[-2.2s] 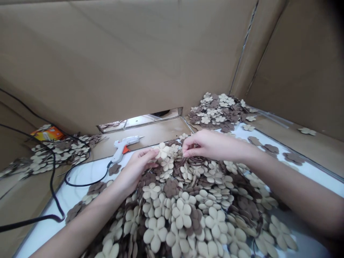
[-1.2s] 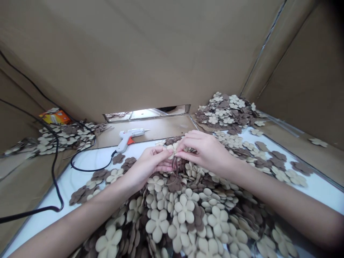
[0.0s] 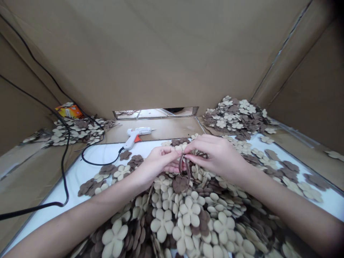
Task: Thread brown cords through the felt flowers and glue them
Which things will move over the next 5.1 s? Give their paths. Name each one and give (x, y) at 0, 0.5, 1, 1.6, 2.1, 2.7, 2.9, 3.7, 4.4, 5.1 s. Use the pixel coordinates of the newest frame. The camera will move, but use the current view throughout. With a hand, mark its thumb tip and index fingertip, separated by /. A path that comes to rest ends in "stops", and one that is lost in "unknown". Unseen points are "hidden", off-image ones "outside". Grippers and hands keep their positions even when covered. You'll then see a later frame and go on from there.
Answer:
cream felt flower: (182, 150) (183, 151) (183, 152) (183, 147) (184, 150) (186, 152) (186, 152) (188, 156) (183, 152) (183, 152)
brown cord: (184, 165) (185, 163) (185, 162) (180, 155) (181, 160) (185, 157) (186, 156) (190, 155) (185, 151) (186, 148)
left hand: (187, 151)/(185, 158) (186, 150)/(182, 161) (185, 152)/(184, 161) (182, 148)/(185, 155) (179, 144)/(187, 157) (185, 152)/(188, 161) (185, 152)/(188, 162) (189, 157)/(189, 167) (184, 149)/(184, 161) (181, 148)/(187, 161)
right hand: (189, 155)/(186, 154) (189, 154)/(187, 154) (189, 153)/(188, 154) (190, 151)/(192, 140) (194, 157)/(184, 143) (195, 150)/(187, 141) (195, 149)/(187, 140) (195, 146)/(189, 137) (187, 167)/(194, 164) (196, 157)/(198, 159)

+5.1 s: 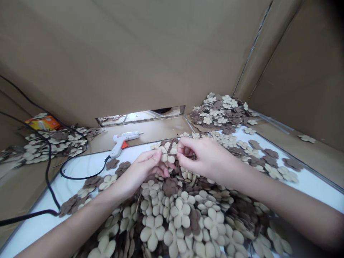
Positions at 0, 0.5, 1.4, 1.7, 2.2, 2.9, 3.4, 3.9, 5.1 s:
cream felt flower: (168, 154) (169, 159) (169, 163) (169, 164) (171, 166) (165, 170) stops
brown cord: (170, 150) (172, 152) (173, 154) (174, 154) (175, 155) (170, 162) (172, 161) (170, 162) (174, 163)
left hand: (166, 150)/(173, 163) (165, 149)/(177, 149) (173, 160)/(176, 159) (174, 161)/(178, 156) (177, 163)/(178, 155) (168, 166)/(175, 155) (169, 165)/(176, 156) (173, 164)/(176, 154) (179, 166)/(166, 146)
right hand: (181, 158)/(183, 159) (181, 158)/(181, 160) (180, 155)/(181, 157) (179, 149)/(177, 143) (178, 156)/(179, 157) (169, 171)/(166, 156) (172, 168)/(166, 155) (176, 162)/(171, 160) (179, 162)/(182, 164)

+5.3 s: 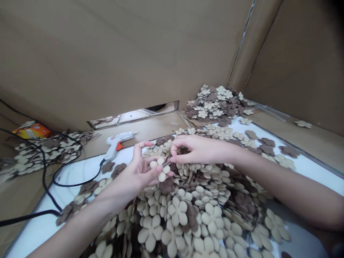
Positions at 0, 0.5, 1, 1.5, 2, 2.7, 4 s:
left hand: (169, 165)/(155, 146) (170, 165)/(156, 145) (170, 165)/(157, 144) (171, 165)/(160, 144) (170, 165)/(162, 146) (168, 166)/(168, 152) (169, 162)/(173, 156)
right hand: (172, 162)/(177, 161) (174, 161)/(178, 160) (169, 159)/(162, 148) (169, 163)/(162, 151) (172, 165)/(160, 153) (172, 164)/(161, 156) (177, 164)/(166, 159)

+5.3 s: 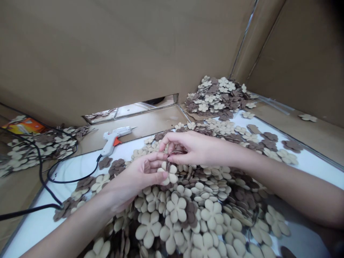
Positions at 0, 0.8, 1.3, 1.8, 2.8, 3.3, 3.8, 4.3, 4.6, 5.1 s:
cream felt flower: (168, 173) (167, 174) (167, 173) (166, 173) (159, 154) (163, 153) (164, 155) stops
brown cord: (168, 164) (168, 165) (170, 164) (169, 163) (162, 147) (159, 148) (162, 148) stops
left hand: (176, 173)/(174, 158) (174, 173)/(172, 155) (173, 172)/(170, 156) (171, 171)/(168, 154) (156, 156)/(156, 151) (157, 159)/(161, 153) (157, 158)/(159, 154) (159, 159)/(158, 151) stops
right hand: (171, 160)/(160, 153) (172, 160)/(161, 155) (169, 159)/(162, 153) (170, 154)/(160, 142) (164, 155)/(162, 138) (163, 158)/(161, 142) (164, 159)/(161, 144) (161, 160)/(160, 145) (163, 158)/(160, 145) (166, 160)/(159, 146)

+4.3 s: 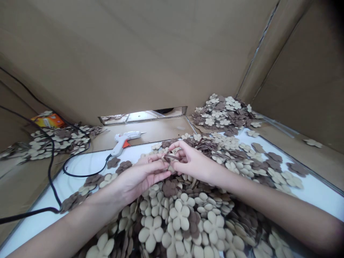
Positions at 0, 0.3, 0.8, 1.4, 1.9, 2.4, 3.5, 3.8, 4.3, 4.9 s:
cream felt flower: (171, 162) (171, 163) (171, 162) (171, 156) (177, 146) (177, 146) (176, 147) stops
brown cord: (170, 156) (170, 157) (171, 157) (175, 150) (182, 140) stops
left hand: (168, 165)/(168, 157) (169, 165)/(169, 155) (169, 165)/(170, 156) (156, 165)/(168, 150) (160, 153)/(164, 151) (162, 153)/(164, 155) (154, 147)/(155, 156) (143, 155)/(140, 161) (147, 159)/(134, 157) (139, 150)/(138, 154)
right hand: (170, 166)/(169, 152) (171, 164)/(169, 152) (173, 166)/(168, 152) (178, 158)/(172, 143) (181, 147)/(180, 133) (180, 148)/(178, 135) stops

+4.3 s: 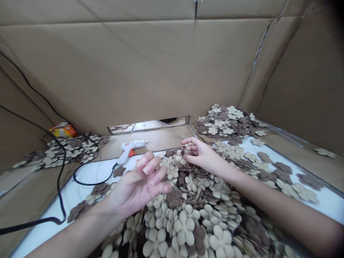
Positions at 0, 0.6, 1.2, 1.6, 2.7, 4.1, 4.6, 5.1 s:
cream felt flower: (180, 157) (180, 158) (180, 159) (180, 159) (182, 159) (171, 164) (169, 167) (176, 166)
brown cord: (185, 150) (184, 150) (184, 150) (184, 150) (185, 150) (178, 157) (178, 157) (181, 155)
left hand: (153, 168)/(142, 166) (146, 160)/(145, 163) (154, 164)/(144, 163) (154, 163)/(145, 161) (154, 150)/(148, 166) (173, 166)/(171, 172) (172, 167)/(165, 177) (175, 169)/(178, 177)
right hand: (184, 158)/(181, 145) (185, 158)/(182, 145) (185, 158)/(181, 146) (185, 158)/(181, 146) (185, 157)/(181, 146) (175, 164)/(176, 153) (175, 167)/(175, 150) (178, 163)/(178, 146)

